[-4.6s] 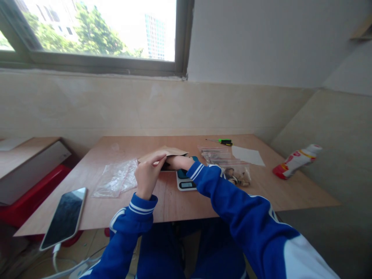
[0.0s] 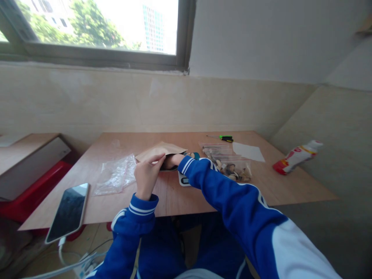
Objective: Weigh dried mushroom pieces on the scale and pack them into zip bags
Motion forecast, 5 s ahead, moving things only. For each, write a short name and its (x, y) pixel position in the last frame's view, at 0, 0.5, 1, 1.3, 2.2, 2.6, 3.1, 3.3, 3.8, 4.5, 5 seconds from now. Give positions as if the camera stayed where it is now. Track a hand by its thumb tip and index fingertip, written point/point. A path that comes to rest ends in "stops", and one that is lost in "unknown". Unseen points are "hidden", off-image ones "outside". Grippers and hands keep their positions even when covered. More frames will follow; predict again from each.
left hand: (163, 157)/(163, 154) (165, 157)/(164, 154) (163, 156)/(162, 154) (159, 154)/(158, 152) (156, 153)/(154, 151) (156, 152)/(154, 150) (160, 155)/(160, 152) (162, 156)/(162, 153) (162, 154)/(161, 152) (160, 152)/(159, 150) (158, 155)/(156, 153)

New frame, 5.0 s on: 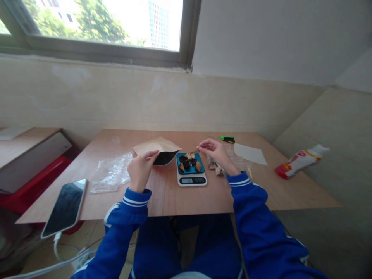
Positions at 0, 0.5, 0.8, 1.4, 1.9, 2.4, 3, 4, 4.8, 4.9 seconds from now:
clear zip bag with red seal: hidden hidden hidden (119, 169) (145, 154) (183, 167) (167, 163) (167, 166) stops
left hand: (157, 154)/(155, 151) (150, 166)/(152, 163) (130, 173)/(131, 166) (122, 177)/(122, 175) (158, 170)/(154, 172) (174, 176)/(171, 180) (159, 161)/(155, 166) (164, 165)/(162, 170) (168, 165)/(166, 170) (167, 165)/(164, 170)
right hand: (198, 149)/(200, 147) (198, 158)/(198, 158) (210, 157)/(206, 156) (217, 168)/(212, 167) (202, 174)/(196, 171) (195, 172)/(194, 181) (197, 169)/(197, 159) (199, 161)/(198, 154) (190, 154)/(187, 154) (187, 160)/(186, 158)

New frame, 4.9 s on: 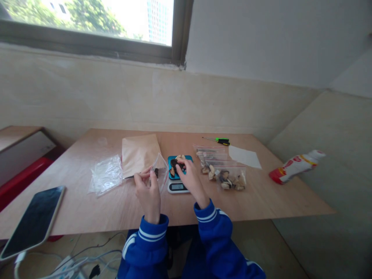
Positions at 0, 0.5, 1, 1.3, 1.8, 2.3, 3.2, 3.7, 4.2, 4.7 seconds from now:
clear zip bag with red seal: (156, 173) (156, 174) (157, 174) (158, 175) (157, 175) (158, 176) (159, 177) (159, 178) (160, 181) (160, 185)
bunch of dried mushroom pieces: (180, 162) (180, 162) (180, 162) (180, 162) (180, 160) (181, 162) (180, 161) (173, 156) (160, 169) (158, 185)
narrow tan dried mushroom piece: (172, 171) (176, 171) (162, 172) (159, 179) (158, 179) (158, 180) (158, 181) (159, 181) hidden hidden
right hand: (177, 165)/(176, 163) (178, 172)/(174, 169) (169, 168)/(161, 162) (177, 161)/(182, 155) (177, 164)/(189, 153) (184, 166)/(189, 157) (179, 163)/(178, 156) (172, 159)/(171, 150) (158, 174)/(158, 160) (160, 178)/(156, 176)

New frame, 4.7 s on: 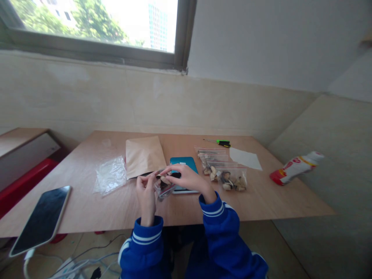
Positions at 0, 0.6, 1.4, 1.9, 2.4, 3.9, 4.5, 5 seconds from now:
clear zip bag with red seal: (164, 185) (169, 186) (173, 202) (181, 193) (177, 192) (177, 199) (180, 195) (176, 194)
bunch of dried mushroom pieces: (166, 181) (172, 184) (178, 208) (184, 200) (181, 201) (179, 206) (182, 201) (180, 199)
left hand: (156, 174)/(150, 180) (157, 175)/(150, 182) (162, 184)/(165, 188) (162, 185)/(166, 182) (164, 186)/(168, 182) (152, 184)/(153, 190) (162, 182)/(163, 184) (159, 182)/(156, 183)
right hand: (164, 178)/(160, 176) (178, 176)/(176, 160) (195, 179)/(193, 180) (207, 179)/(204, 179) (188, 190)/(183, 185) (203, 182)/(198, 187) (208, 180)/(203, 184) (197, 181)/(194, 183)

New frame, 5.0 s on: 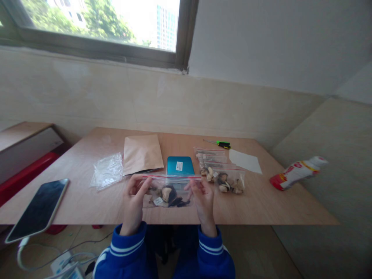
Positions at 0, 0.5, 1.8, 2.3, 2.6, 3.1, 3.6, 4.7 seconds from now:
clear zip bag with red seal: (168, 192) (172, 193) (172, 198) (173, 198) (173, 198) (171, 198) (169, 199) (174, 197)
bunch of dried mushroom pieces: (168, 196) (172, 197) (172, 202) (172, 201) (173, 202) (171, 202) (169, 203) (173, 200)
left hand: (151, 179)/(149, 180) (154, 183)/(159, 179) (162, 187)/(161, 186) (162, 187)/(161, 187) (166, 191)/(166, 186) (167, 188)/(166, 189) (168, 189)/(169, 189) (166, 184)/(170, 181)
right hand: (191, 180)/(188, 182) (195, 179)/(192, 179) (183, 187)/(183, 187) (181, 187)/(181, 185) (180, 188)/(179, 186) (177, 187)/(177, 189) (172, 189)/(174, 190) (187, 183)/(177, 183)

